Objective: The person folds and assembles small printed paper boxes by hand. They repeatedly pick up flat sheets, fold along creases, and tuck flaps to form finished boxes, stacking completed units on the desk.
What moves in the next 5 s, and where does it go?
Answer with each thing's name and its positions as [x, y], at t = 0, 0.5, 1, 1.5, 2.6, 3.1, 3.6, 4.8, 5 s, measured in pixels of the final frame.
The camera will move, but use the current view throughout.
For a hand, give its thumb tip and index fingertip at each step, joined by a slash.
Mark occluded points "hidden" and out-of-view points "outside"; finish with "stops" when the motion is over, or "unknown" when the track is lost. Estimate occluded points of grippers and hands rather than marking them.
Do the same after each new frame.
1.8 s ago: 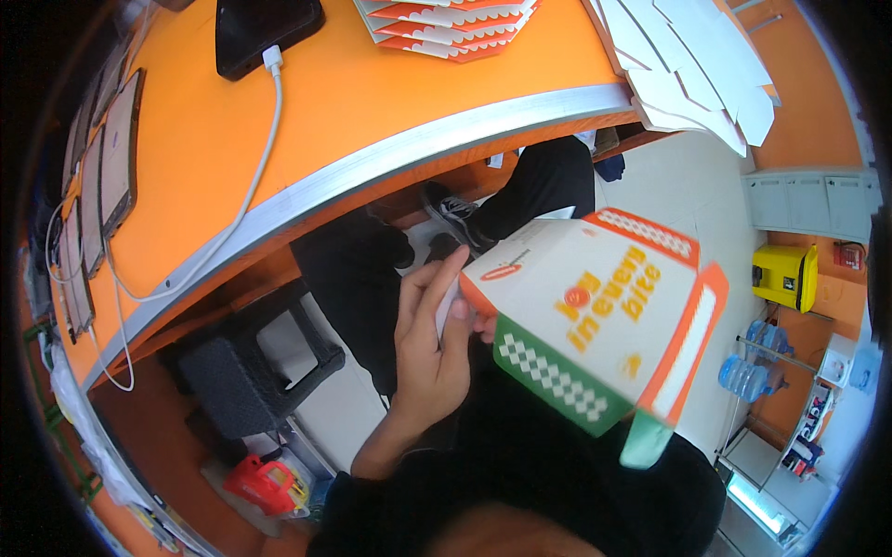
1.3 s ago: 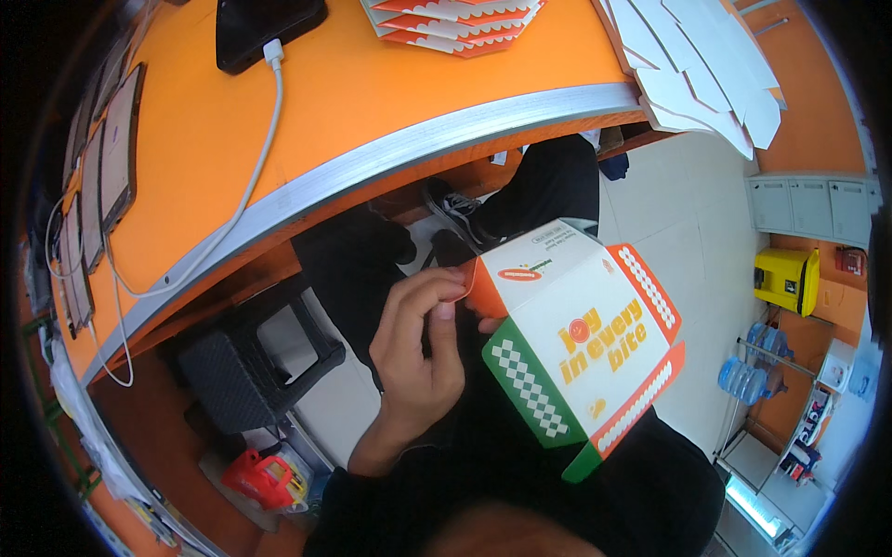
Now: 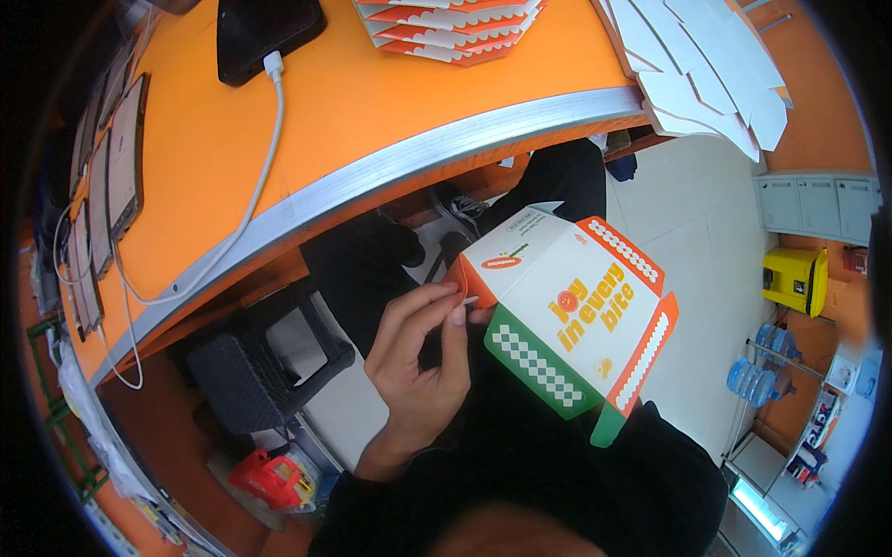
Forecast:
printed paper burger box: [557, 299] [551, 277] [555, 275] [530, 312] [407, 246] [393, 272] [388, 302] [384, 321] [383, 318]
left hand: [459, 311]/[456, 294] [463, 312]/[463, 299] [472, 304]/[464, 288] [472, 308]/[433, 279] [407, 291]/[401, 258] [426, 269]/[408, 256] [436, 289]/[410, 263] [426, 294]/[390, 256] [427, 297]/[393, 261]
right hand: [488, 304]/[488, 284] [486, 294]/[487, 275] [481, 302]/[482, 283] [489, 319]/[488, 302] [480, 282]/[475, 254] [495, 279]/[488, 260] [473, 279]/[463, 267] [467, 311]/[462, 293] [463, 314]/[460, 296]

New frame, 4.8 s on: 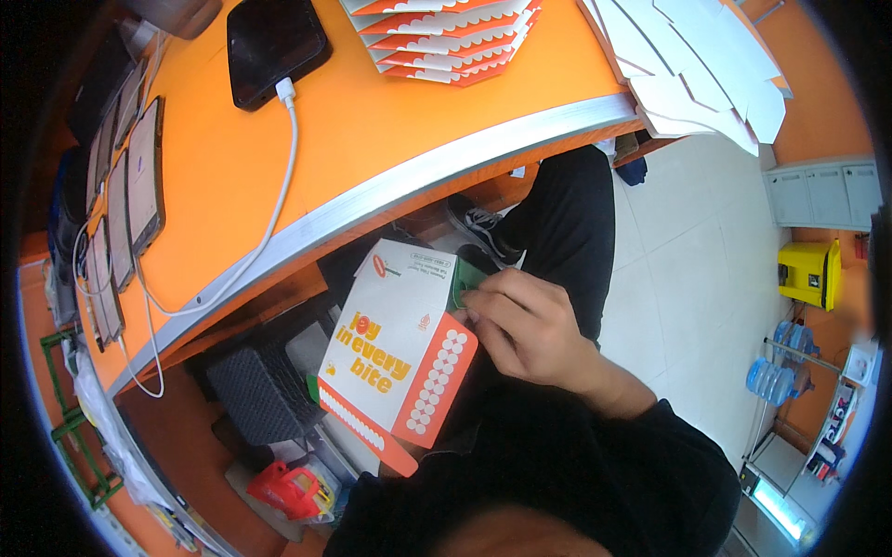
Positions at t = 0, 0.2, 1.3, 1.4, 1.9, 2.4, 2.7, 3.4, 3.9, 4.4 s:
printed paper burger box: [400, 331] [399, 329] [460, 279] [463, 287] [472, 320] [453, 321] [445, 344] [443, 354] [468, 303] [476, 321]
left hand: [441, 305]/[405, 269] [442, 308]/[407, 273] [500, 431]/[495, 375] [507, 430]/[489, 379] [430, 322]/[455, 259] [409, 338]/[443, 269] [401, 355]/[437, 278] [433, 319]/[420, 295] [430, 278]/[417, 276] [433, 283]/[417, 274]
right hand: [480, 320]/[474, 302] [476, 323]/[472, 305] [538, 282]/[528, 262] [539, 291]/[525, 273] [512, 378]/[508, 309] [469, 356]/[466, 285] [483, 319]/[468, 267] [468, 285]/[465, 275] [489, 277]/[496, 236] [457, 307]/[464, 266]

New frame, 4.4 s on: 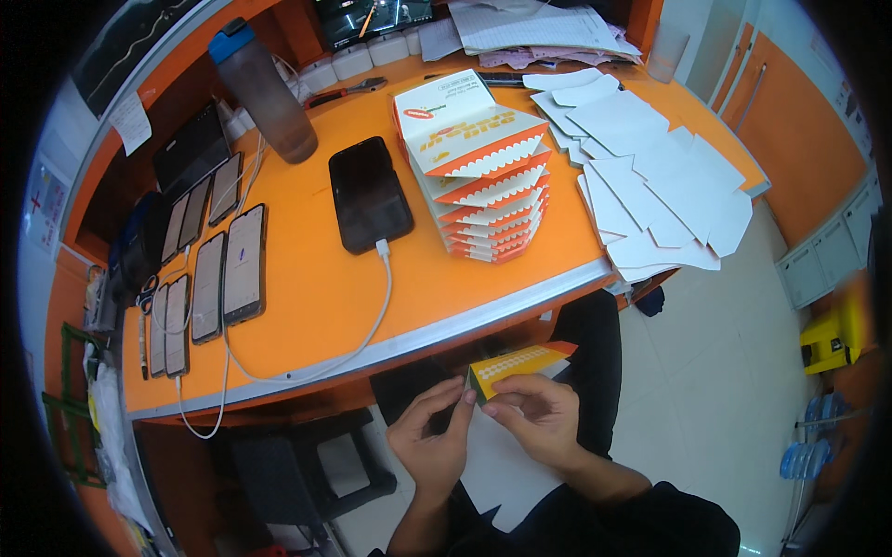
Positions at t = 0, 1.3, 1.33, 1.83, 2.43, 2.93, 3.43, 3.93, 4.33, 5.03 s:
printed paper burger box: [502, 425] [516, 424] [515, 428] [513, 418] [518, 419] [506, 422] [500, 438] [512, 438] [514, 439] [528, 440]
left hand: [471, 396]/[460, 389] [491, 425]/[485, 417] [488, 424]/[483, 416] [488, 415]/[485, 406] [485, 418]/[481, 408] [457, 402]/[446, 401] [448, 404]/[431, 390] [466, 395]/[479, 381] [457, 399]/[475, 386] [470, 389]/[484, 379]
right hand: [488, 414]/[495, 384] [506, 433]/[508, 402] [504, 431]/[506, 398] [503, 414]/[505, 383] [504, 411]/[507, 377] [489, 441]/[474, 415] [530, 386]/[530, 374] [510, 391]/[506, 386] [510, 388]/[505, 385] [522, 387]/[507, 379]

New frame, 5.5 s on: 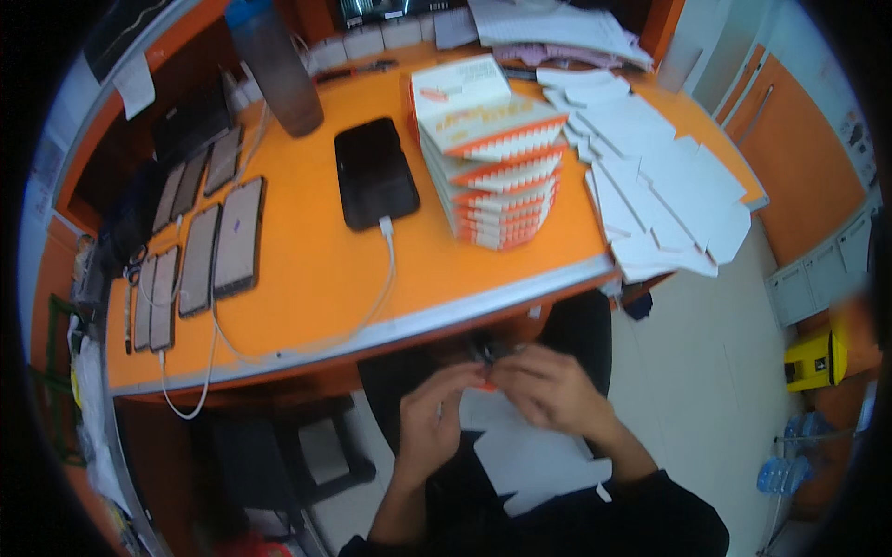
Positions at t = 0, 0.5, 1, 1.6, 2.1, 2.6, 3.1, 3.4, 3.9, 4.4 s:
printed paper burger box: [519, 443] [515, 442] [521, 440] [527, 443] [519, 435] [517, 425] [507, 407] [489, 396] [480, 392] [466, 382]
left hand: [461, 380]/[475, 375] [456, 386]/[454, 374] [455, 399]/[457, 385] [482, 419]/[491, 399] [449, 389]/[458, 378] [468, 398]/[453, 387] [493, 395]/[482, 378] [485, 390]/[474, 373] [479, 391]/[469, 376] [476, 386]/[467, 371]
right hand: [505, 391]/[494, 374] [485, 414]/[479, 384] [483, 419]/[478, 399] [483, 413]/[492, 393] [488, 406]/[486, 390] [509, 379]/[512, 369] [507, 375]/[506, 365] [495, 371]/[491, 362] [488, 378]/[482, 364] [488, 372]/[481, 364]

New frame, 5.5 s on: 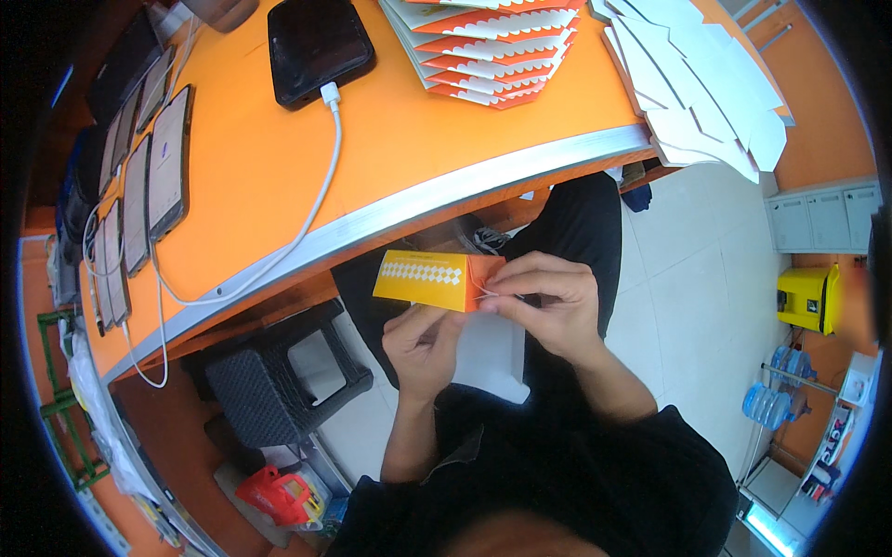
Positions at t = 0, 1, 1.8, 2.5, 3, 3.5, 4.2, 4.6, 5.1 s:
printed paper burger box: [460, 304] [444, 297] [479, 344] [486, 341] [494, 353] [501, 320] [511, 304] stops
left hand: [464, 309]/[455, 286] [386, 285]/[399, 265] [473, 305]/[471, 279] [442, 299]/[436, 274] [453, 304]/[446, 286] [457, 300]/[445, 285] [471, 301]/[464, 290] [478, 307]/[473, 290] [486, 316]/[482, 301]
right hand: [485, 308]/[485, 289] [473, 349]/[482, 294] [513, 291]/[511, 267] [492, 288]/[492, 265] [504, 275]/[506, 261] [489, 285]/[497, 265] [487, 309]/[485, 291] [490, 311]/[487, 290] [495, 318]/[481, 284]

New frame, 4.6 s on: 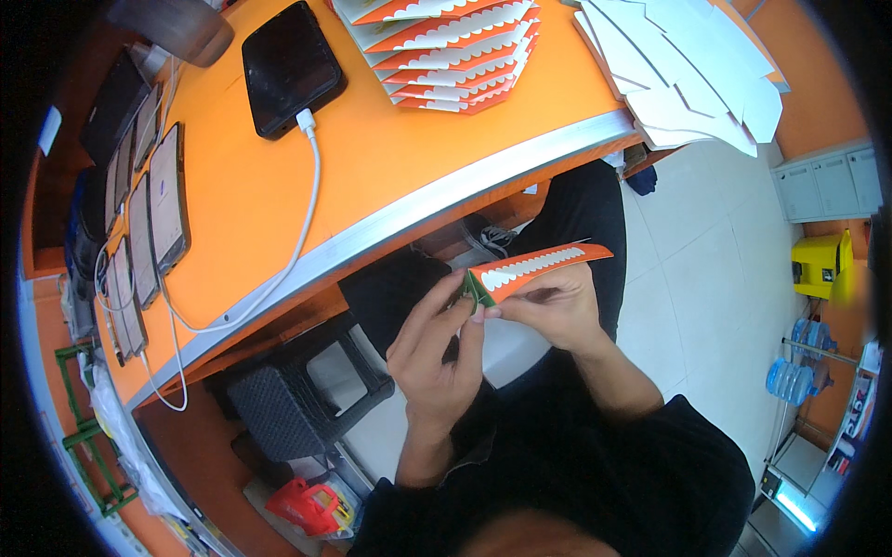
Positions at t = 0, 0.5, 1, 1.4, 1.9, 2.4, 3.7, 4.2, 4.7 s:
printed paper burger box: [513, 306] [512, 304] [502, 301] [510, 328] [508, 351] [504, 359] [478, 330] [460, 331] [450, 300]
left hand: [479, 311]/[472, 295] [487, 320]/[481, 305] [476, 316]/[452, 286] [451, 308]/[459, 312] [441, 302]/[447, 323] [425, 295]/[454, 296] [507, 321]/[491, 297] [454, 307]/[437, 293] [459, 308]/[439, 286]
right hand: [491, 314]/[487, 294] [496, 321]/[479, 289] [487, 316]/[478, 300] [478, 324]/[498, 316] [516, 281]/[520, 246] [505, 289]/[500, 278] [496, 305]/[511, 297] [508, 320]/[503, 304] [500, 313]/[495, 293]

